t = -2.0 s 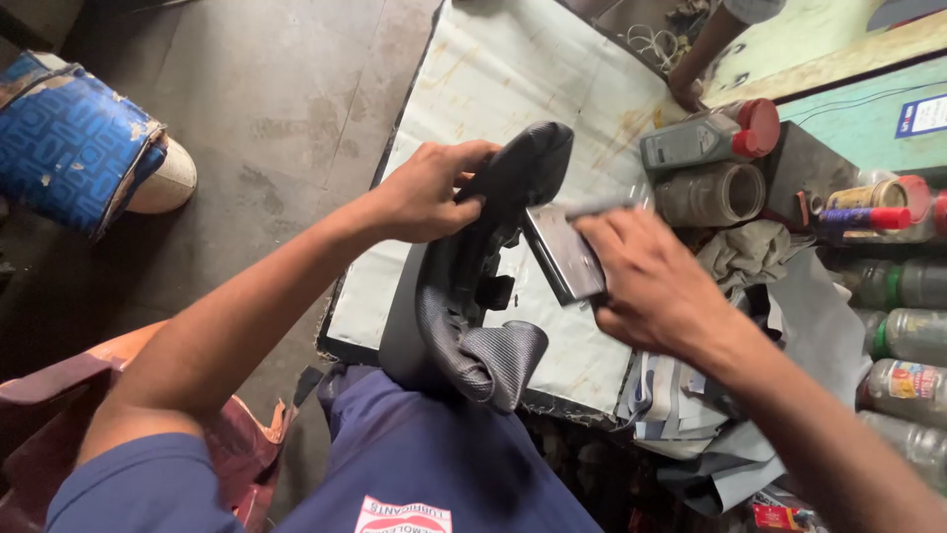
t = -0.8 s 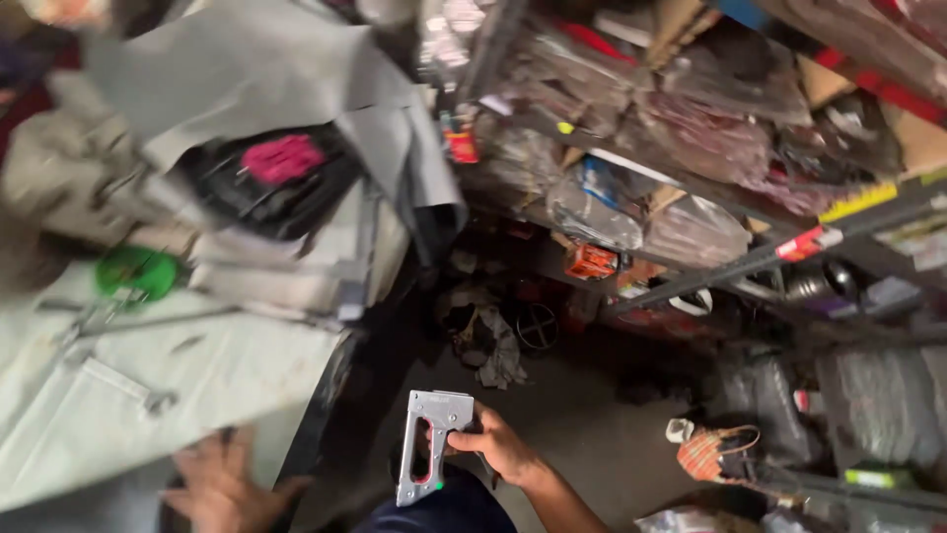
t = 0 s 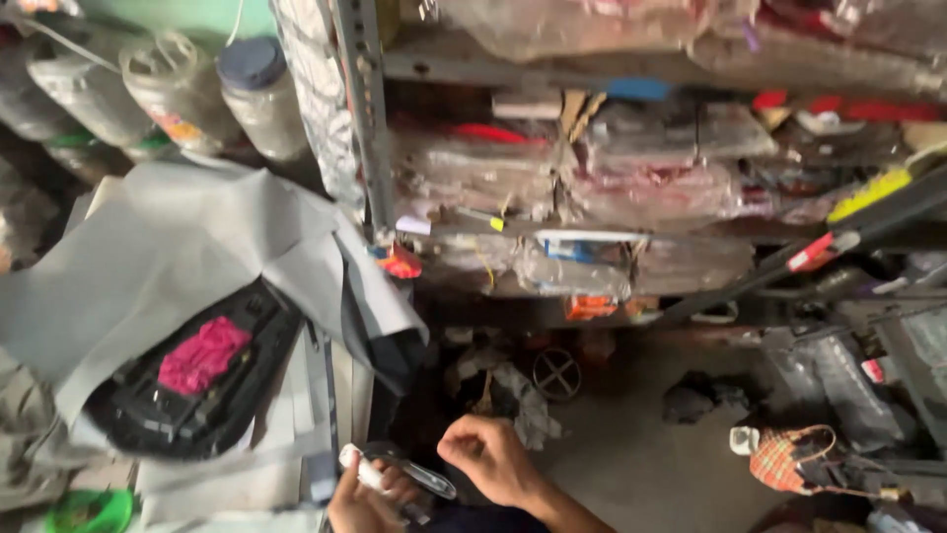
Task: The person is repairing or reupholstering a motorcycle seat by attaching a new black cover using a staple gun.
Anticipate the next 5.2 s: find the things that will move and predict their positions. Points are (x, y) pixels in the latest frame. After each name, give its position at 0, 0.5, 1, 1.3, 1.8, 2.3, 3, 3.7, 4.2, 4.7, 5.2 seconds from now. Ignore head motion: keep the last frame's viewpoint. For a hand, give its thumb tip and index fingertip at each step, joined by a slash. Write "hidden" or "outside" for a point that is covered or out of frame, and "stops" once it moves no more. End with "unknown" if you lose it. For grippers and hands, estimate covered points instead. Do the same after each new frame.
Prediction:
silver staple gun: (388, 477) (324, 494) (272, 508) (265, 419) (274, 416) (320, 381) outside outside outside hidden hidden
strip of staples: hidden hidden hidden hidden hidden (570, 244) (431, 505) outside outside hidden hidden
right hand: (444, 437)/(449, 439) (474, 166)/(486, 153) (493, 151)/(502, 142) (539, 176)/(549, 171) (581, 151)/(591, 151) (583, 261)/(587, 272) (408, 485)/(397, 498) outside outside unknown

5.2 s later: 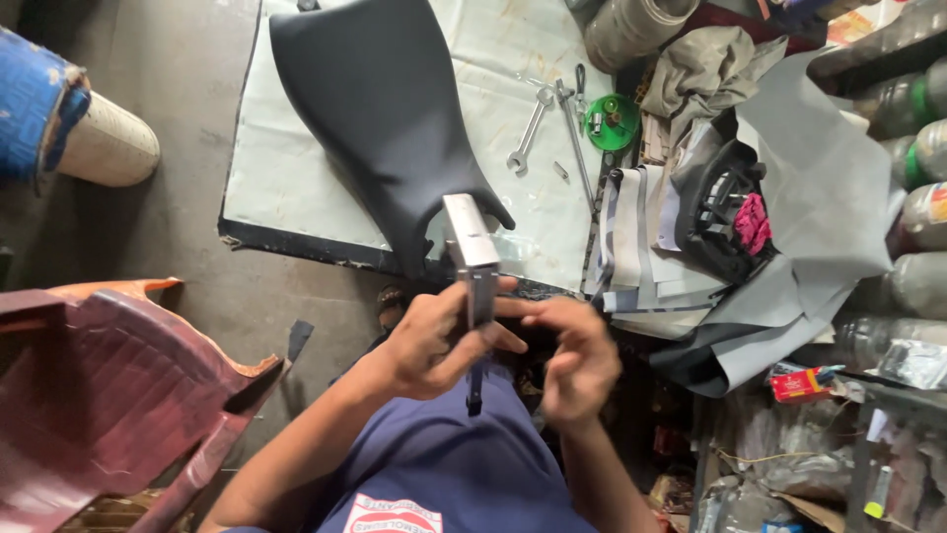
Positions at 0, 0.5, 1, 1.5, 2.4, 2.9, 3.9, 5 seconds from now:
black motorcycle seat with cover: (382, 118) (382, 118) (382, 118) (382, 118) (382, 118) (393, 145) (397, 125) (413, 163)
silver staple gun: (475, 266) (456, 269) (463, 296) (406, 258) (506, 284) (562, 270) (536, 196) (536, 196)
left hand: (493, 333)/(515, 290) (468, 343)/(486, 276) (438, 386)/(470, 361) (429, 301)/(453, 266) (471, 238)/(495, 268) (471, 226)/(459, 229) (423, 193)/(384, 228) (368, 220)/(339, 260)
right hand: (558, 363)/(547, 307) (486, 406)/(501, 318) (462, 392)/(486, 321) (489, 368)/(496, 329) (535, 337)/(540, 339) (573, 271)/(568, 271) (472, 180)/(432, 178) (405, 224)/(374, 217)

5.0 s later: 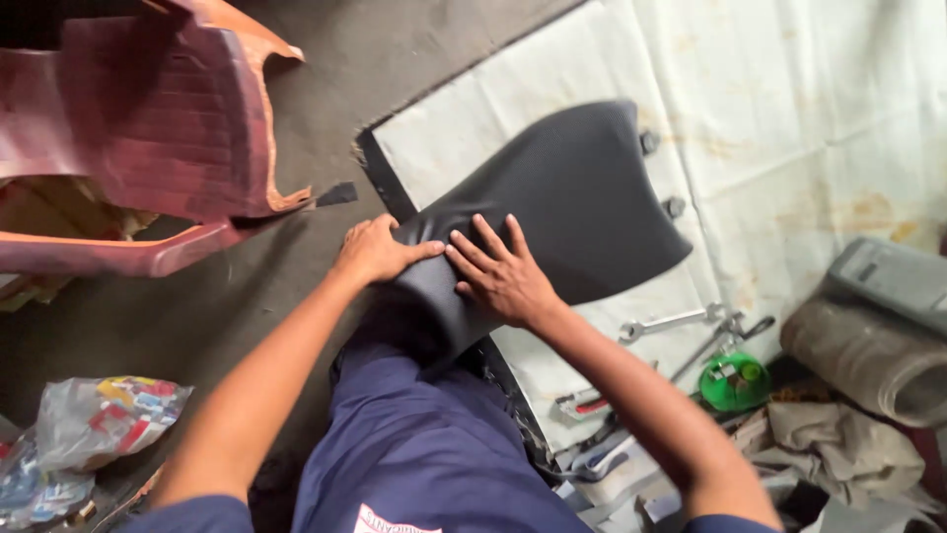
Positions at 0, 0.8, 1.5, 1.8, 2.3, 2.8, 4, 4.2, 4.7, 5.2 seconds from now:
black motorcycle seat with cover: (540, 222) (499, 214) (509, 209) (505, 217) (480, 236) (468, 256) (462, 237) (460, 239) (466, 223) (470, 234)
left hand: (440, 245)/(386, 223) (444, 200)/(377, 148) (437, 172)/(385, 152) (436, 168)/(397, 149) (442, 155)/(403, 141) (433, 145)/(404, 142) (429, 213)/(427, 153) (438, 210)/(428, 153) (480, 141)/(440, 144) (442, 224)/(475, 154)
right hand: (460, 290)/(447, 250) (449, 243)/(448, 200) (449, 193)/(452, 162) (447, 178)/(447, 159) (444, 185)/(455, 155) (427, 160)/(446, 171) (435, 212)/(453, 190) (418, 238)/(447, 210) (446, 158)/(459, 155) (473, 163)/(476, 174)

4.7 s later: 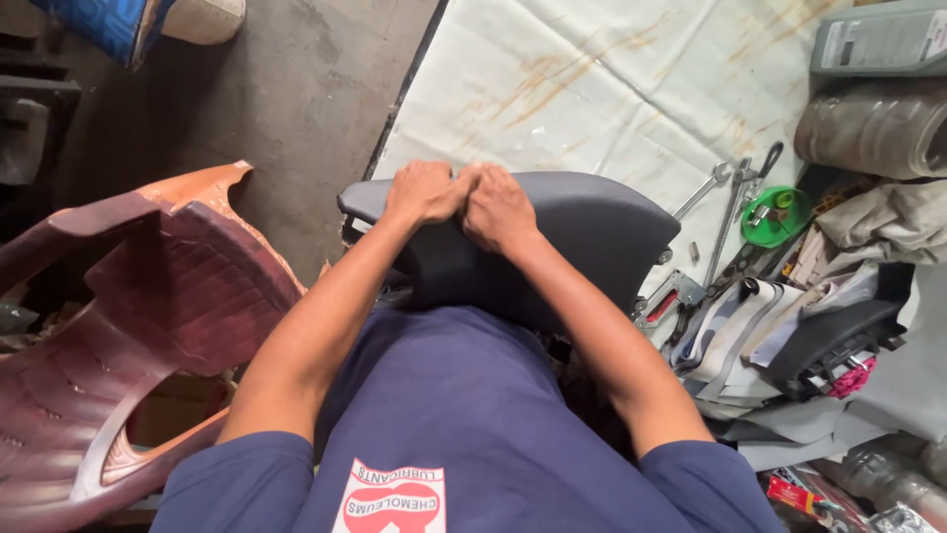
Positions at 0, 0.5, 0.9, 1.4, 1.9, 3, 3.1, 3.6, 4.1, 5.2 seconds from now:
black motorcycle seat with cover: (518, 244) (526, 256) (528, 267) (531, 273) (526, 325) (519, 192) (519, 184) (522, 183) (521, 174) (531, 169)
silver staple gun: (670, 301) (670, 301) (670, 301) (670, 301) (670, 301) (670, 301) (670, 301) (670, 301) (679, 301) (550, 261)
left hand: (479, 165)/(446, 186) (496, 253)/(482, 176) (492, 248)/(485, 184) (501, 241)/(488, 184) (511, 309)/(502, 265) (518, 285)/(457, 279) (512, 274)/(474, 267) (492, 258)/(495, 265) (493, 253)/(490, 253) (516, 251)/(518, 260)
right hand: (462, 197)/(469, 186) (485, 185)/(492, 189) (486, 185)/(495, 199) (488, 206)/(501, 193) (510, 320)/(521, 277) (519, 271)/(528, 271) (521, 269)/(527, 269) (519, 282)/(521, 279) (667, 303)/(698, 304) (550, 290)/(562, 280)

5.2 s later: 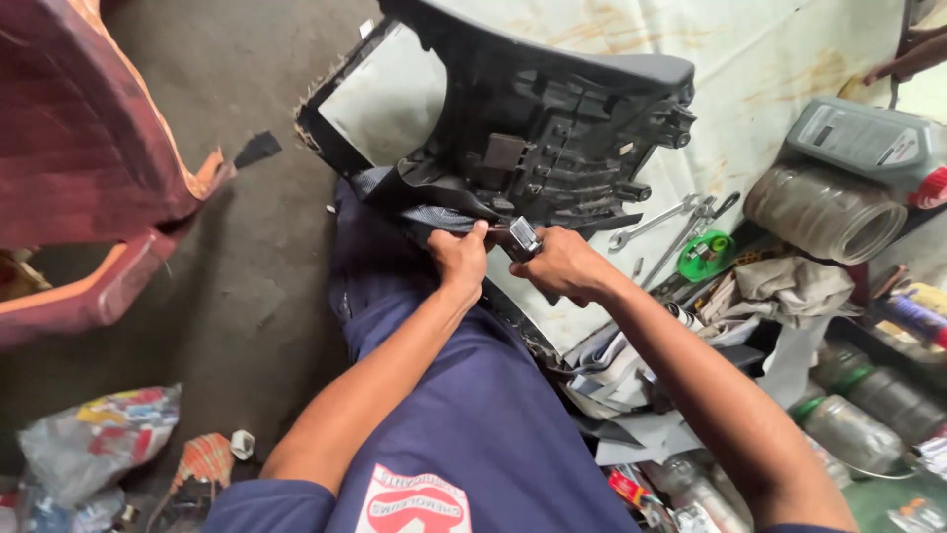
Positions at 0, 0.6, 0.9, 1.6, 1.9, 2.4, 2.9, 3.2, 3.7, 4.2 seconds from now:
black motorcycle seat with cover: (533, 141) (527, 170) (533, 153) (544, 162) (622, 277) (532, 215) (523, 205) (535, 203) (546, 199) (518, 207)
silver staple gun: (521, 244) (514, 263) (578, 325) (624, 304) stops
left hand: (484, 223)/(482, 233) (482, 234)/(479, 230) (483, 228)/(481, 230) (466, 223)/(457, 224) (491, 352)/(438, 275) (496, 190)/(459, 114) (576, 169)/(511, 122) (570, 194)/(517, 115) (577, 192)/(514, 124) (540, 133)/(486, 91)
right hand: (517, 272)/(530, 267) (513, 280)/(525, 275) (575, 353)/(581, 345) (548, 266)/(562, 256) (691, 331)/(681, 301) (536, 303)/(555, 280) (550, 282)/(563, 239) (558, 251)/(575, 203) (593, 177)/(598, 138) (584, 168)/(632, 110)

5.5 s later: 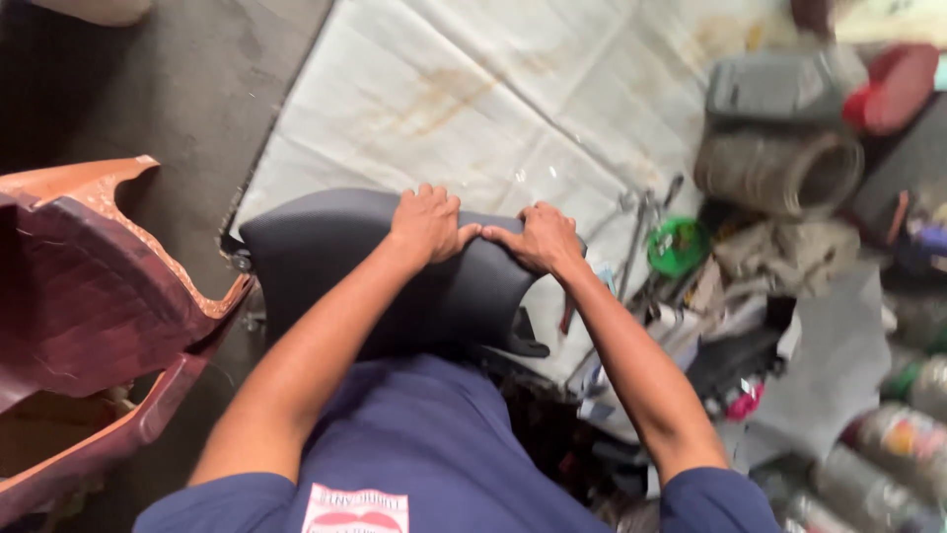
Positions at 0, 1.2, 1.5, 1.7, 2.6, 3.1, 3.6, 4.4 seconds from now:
black motorcycle seat with cover: (400, 274) (415, 279) (417, 281) (417, 288) (427, 307) (459, 365) (481, 268) (506, 237)
left hand: (479, 231)/(447, 208) (511, 245)/(464, 240) (510, 298)/(467, 234) (497, 306)/(458, 257) (474, 291)/(469, 257) (478, 358)/(478, 321) (523, 278)/(546, 241) (533, 227)/(534, 203)
right hand: (483, 238)/(523, 227) (474, 277)/(496, 254) (483, 272)/(494, 251) (481, 261)/(489, 253) (486, 260)/(490, 259) (485, 340)/(497, 326) (543, 245)/(551, 237) (542, 255)/(557, 217)

